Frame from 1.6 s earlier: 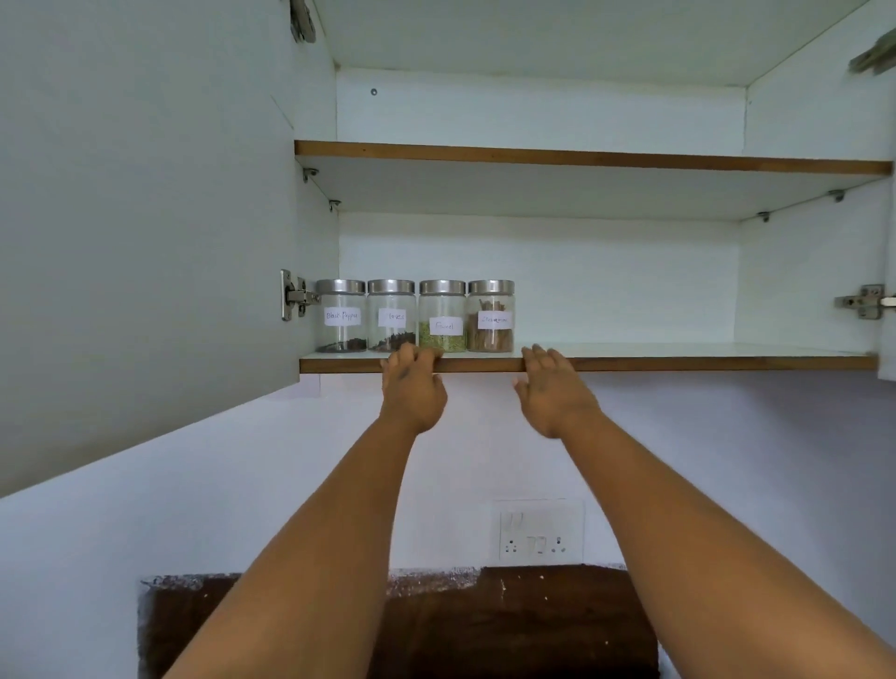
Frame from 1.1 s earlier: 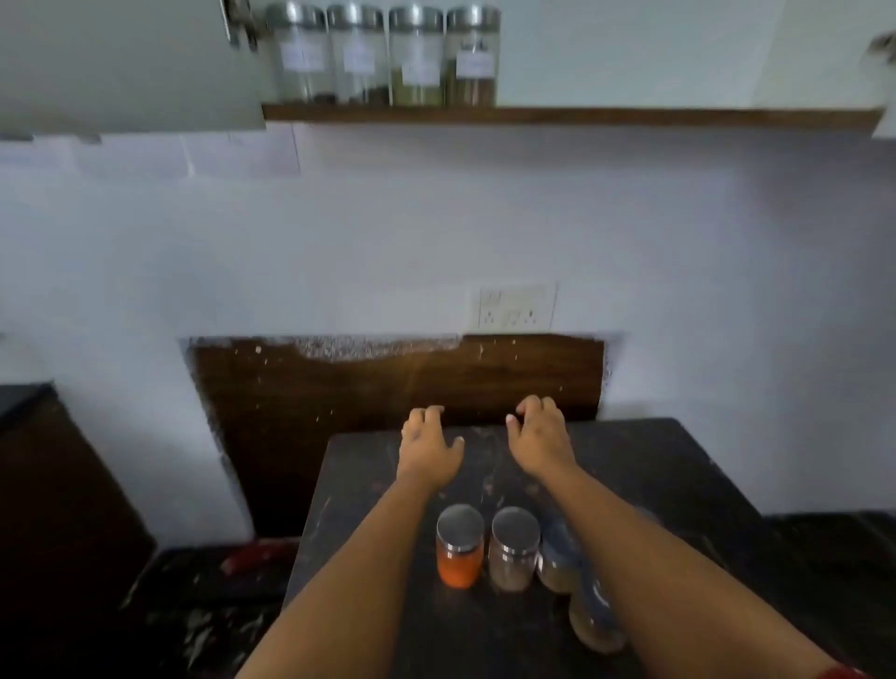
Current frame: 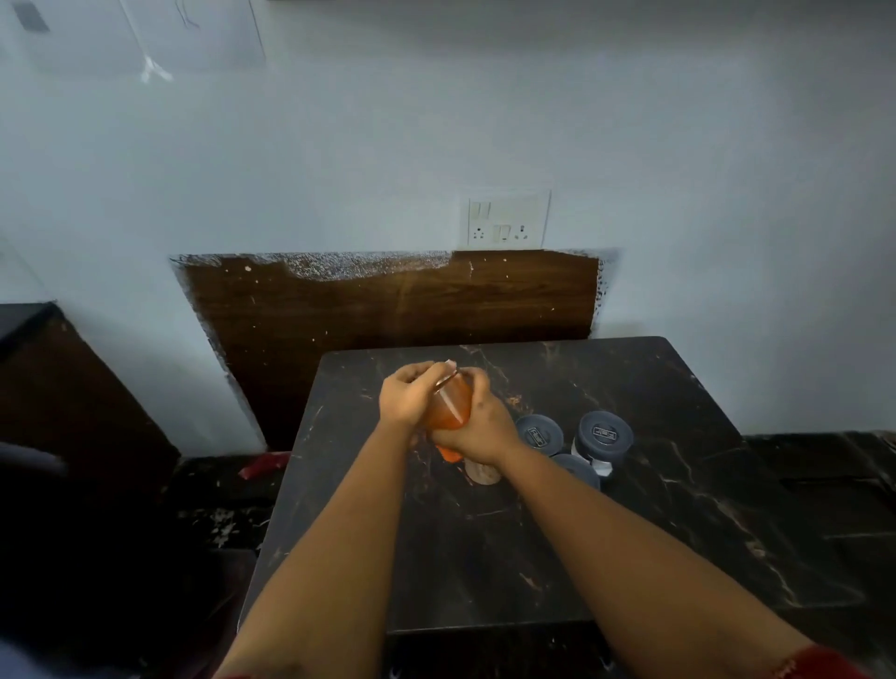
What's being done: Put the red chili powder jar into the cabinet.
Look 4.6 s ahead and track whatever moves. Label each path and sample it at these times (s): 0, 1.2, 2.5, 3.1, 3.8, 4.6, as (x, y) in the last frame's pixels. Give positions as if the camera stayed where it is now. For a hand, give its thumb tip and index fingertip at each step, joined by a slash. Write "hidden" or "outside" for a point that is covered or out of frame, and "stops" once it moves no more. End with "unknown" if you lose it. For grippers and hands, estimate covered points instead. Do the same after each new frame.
steel-lidded jar of red chili powder: (448, 406) (529, 329) (512, 206) outside outside outside
left hand: (453, 362)/(439, 366) (494, 298)/(528, 315) (497, 204)/(503, 195) outside outside outside
right hand: (427, 434)/(462, 368) (557, 317)/(536, 322) (491, 236)/(551, 201) outside outside outside

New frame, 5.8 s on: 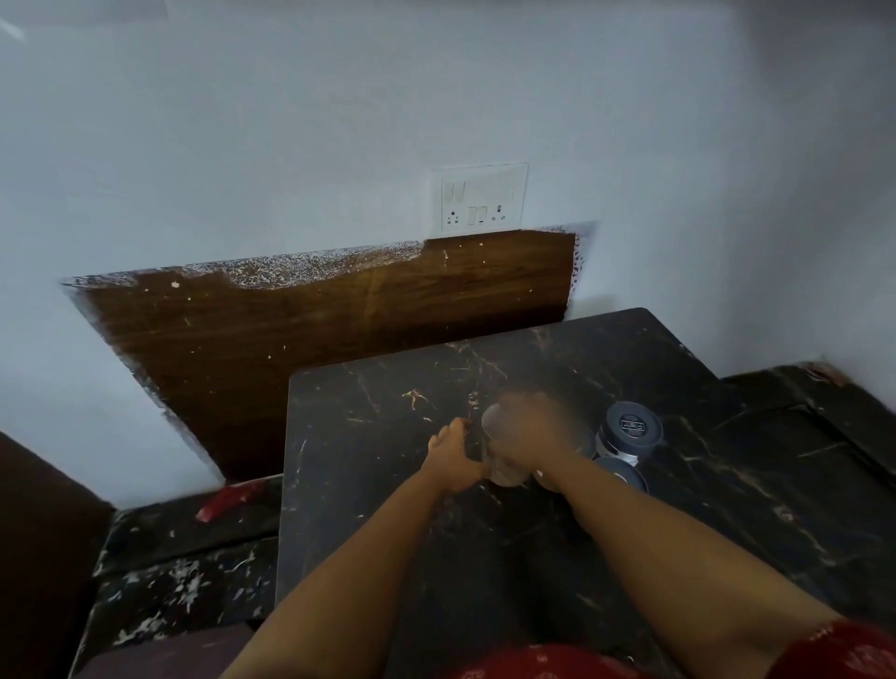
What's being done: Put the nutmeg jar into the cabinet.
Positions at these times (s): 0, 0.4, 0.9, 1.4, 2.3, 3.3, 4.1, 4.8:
steel-lidded jar of cinnamon sticks: (503, 447) (482, 394) (495, 383) (500, 384) (497, 391) (489, 385) (495, 376) (545, 291)
left hand: (498, 468)/(470, 422) (499, 399)/(465, 386) (481, 369)/(474, 380) (491, 372)/(474, 384) (488, 367)/(476, 387) (456, 360)/(488, 369) (464, 356)/(496, 364) (528, 290)/(516, 285)
right hand: (486, 441)/(501, 398) (487, 348)/(514, 346) (517, 360)/(492, 370) (528, 371)/(501, 376) (507, 374)/(490, 380) (512, 369)/(503, 360) (527, 372)/(511, 362) (516, 314)/(551, 296)

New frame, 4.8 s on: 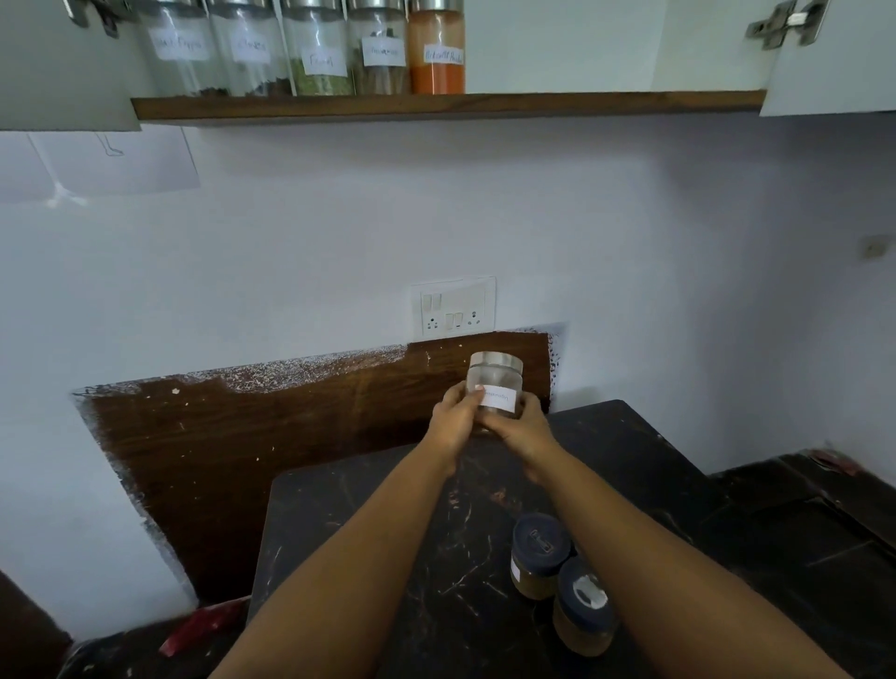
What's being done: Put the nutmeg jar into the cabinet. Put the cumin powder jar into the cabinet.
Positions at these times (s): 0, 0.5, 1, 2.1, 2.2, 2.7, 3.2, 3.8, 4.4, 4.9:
steel-lidded jar of cinnamon sticks: (494, 389) (542, 162) (528, 40) (494, 51) (493, 51) (491, 65) stops
gray-lidded jar of brown spice powder: (585, 608) (585, 608) (585, 608) (585, 608) (585, 608) (585, 608) (585, 608) (585, 608) (584, 625) (612, 650)
left hand: (482, 388)/(475, 383) (527, 155)/(510, 136) (460, 90)/(431, 96) (462, 88)/(435, 96) (463, 88)/(436, 96) (466, 95)/(435, 86) (516, 236)/(473, 172) (583, 535)/(552, 480) (604, 620)/(592, 585) (605, 622)/(611, 601)
right hand: (471, 411)/(508, 393) (523, 191)/(573, 144) (503, 79)/(545, 55) (473, 95)/(512, 69) (474, 95)/(516, 65) (511, 68)/(534, 68) (521, 233)/(546, 201) (624, 529)/(629, 514) (594, 640)/(601, 594) outside/(638, 592)

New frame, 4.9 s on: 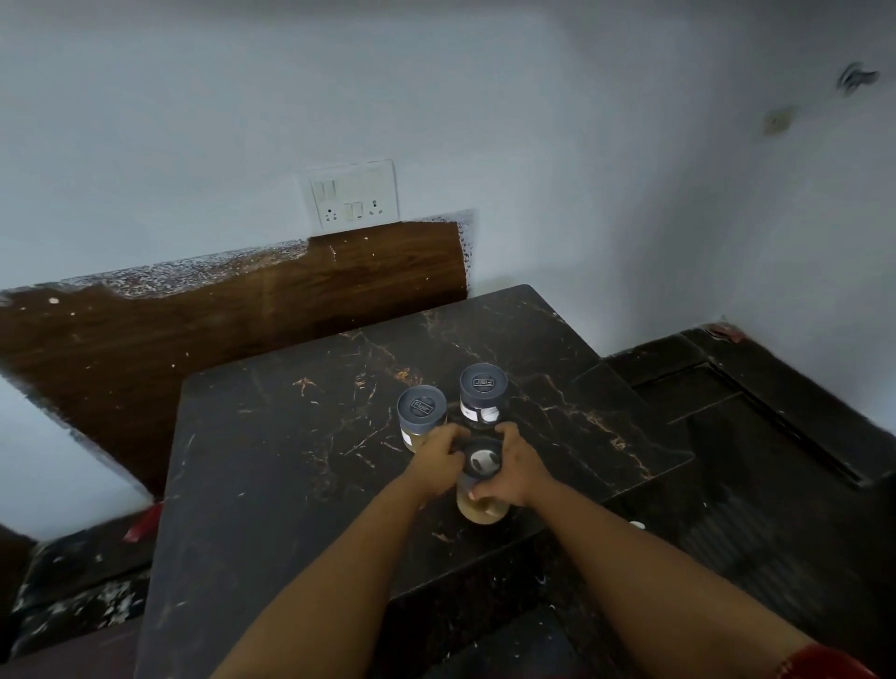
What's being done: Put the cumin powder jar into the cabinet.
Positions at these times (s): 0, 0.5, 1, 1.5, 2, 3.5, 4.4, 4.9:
gray-lidded jar of brown spice powder: (483, 480) (502, 436) (490, 416) (496, 399) (498, 392) (434, 130) outside outside
left hand: (459, 455)/(468, 440) (464, 419)/(489, 433) (489, 398)/(491, 412) (482, 397)/(487, 403) (470, 393)/(483, 395) (414, 141)/(401, 114) outside outside
right hand: (469, 492)/(493, 432) (499, 400)/(487, 414) (524, 373)/(499, 390) (525, 377)/(498, 386) (533, 380)/(501, 384) (411, 160)/(452, 121) outside outside

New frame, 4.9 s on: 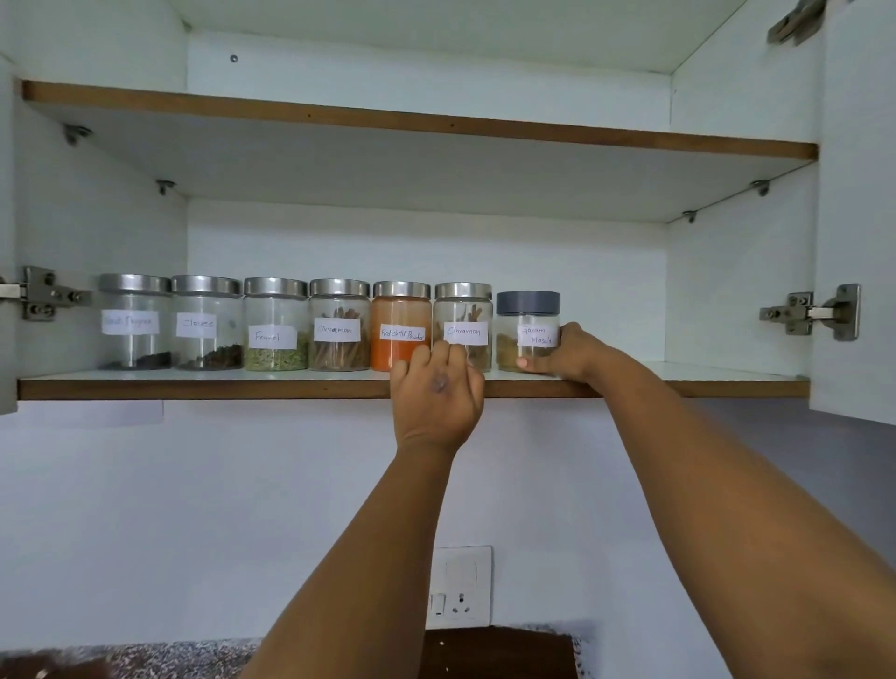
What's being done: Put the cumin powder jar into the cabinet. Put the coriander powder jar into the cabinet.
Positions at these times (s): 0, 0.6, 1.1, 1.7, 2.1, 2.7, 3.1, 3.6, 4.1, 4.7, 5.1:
gray-lidded jar of coriander powder: outside outside outside outside outside outside outside outside outside (627, 380) (620, 331)
left hand: (464, 361)/(456, 368) (464, 362)/(458, 368) (468, 357)/(459, 365) (474, 598)/(409, 510) outside outside outside outside outside (581, 386)/(572, 370) (480, 316)/(453, 298)
right hand: (507, 366)/(548, 343) (512, 365)/(551, 340) (510, 353)/(581, 307) (522, 581)/(571, 503) outside outside outside outside outside (591, 416)/(647, 371) (601, 360)/(643, 335)

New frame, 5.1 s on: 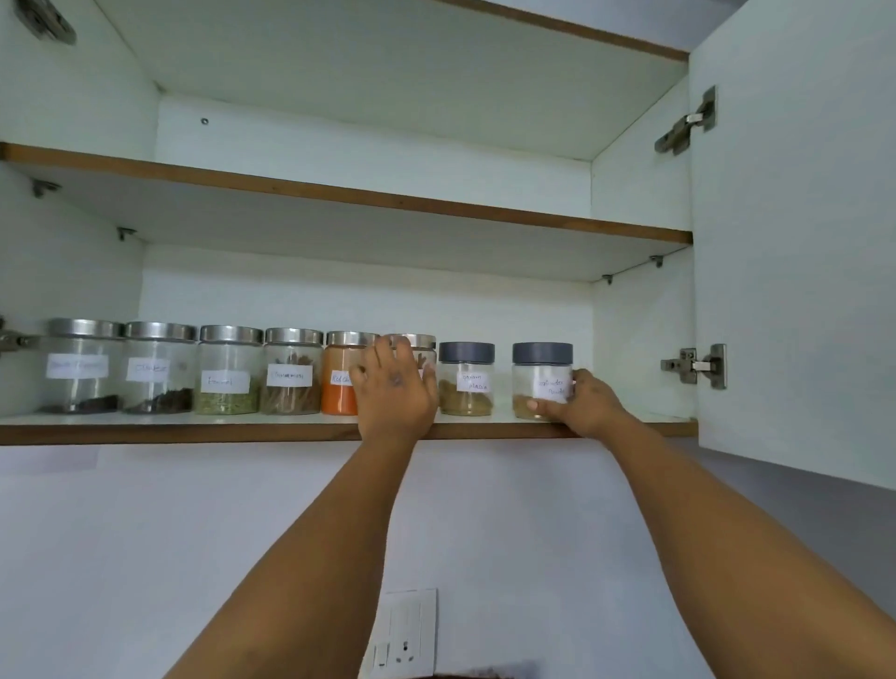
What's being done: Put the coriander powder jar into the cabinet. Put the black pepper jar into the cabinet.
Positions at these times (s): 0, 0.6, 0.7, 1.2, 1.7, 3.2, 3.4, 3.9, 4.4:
gray-lidded jar of coriander powder: (542, 379) (517, 379) stops
left hand: (423, 364)/(400, 348) (416, 374)/(401, 351) (418, 374)/(402, 351) (420, 373)/(406, 353) (434, 372)/(420, 363) outside outside outside outside
right hand: (527, 404)/(564, 381) (504, 403)/(540, 376) (505, 404)/(541, 378) (512, 408)/(541, 380) (493, 399)/(553, 360) outside outside outside outside

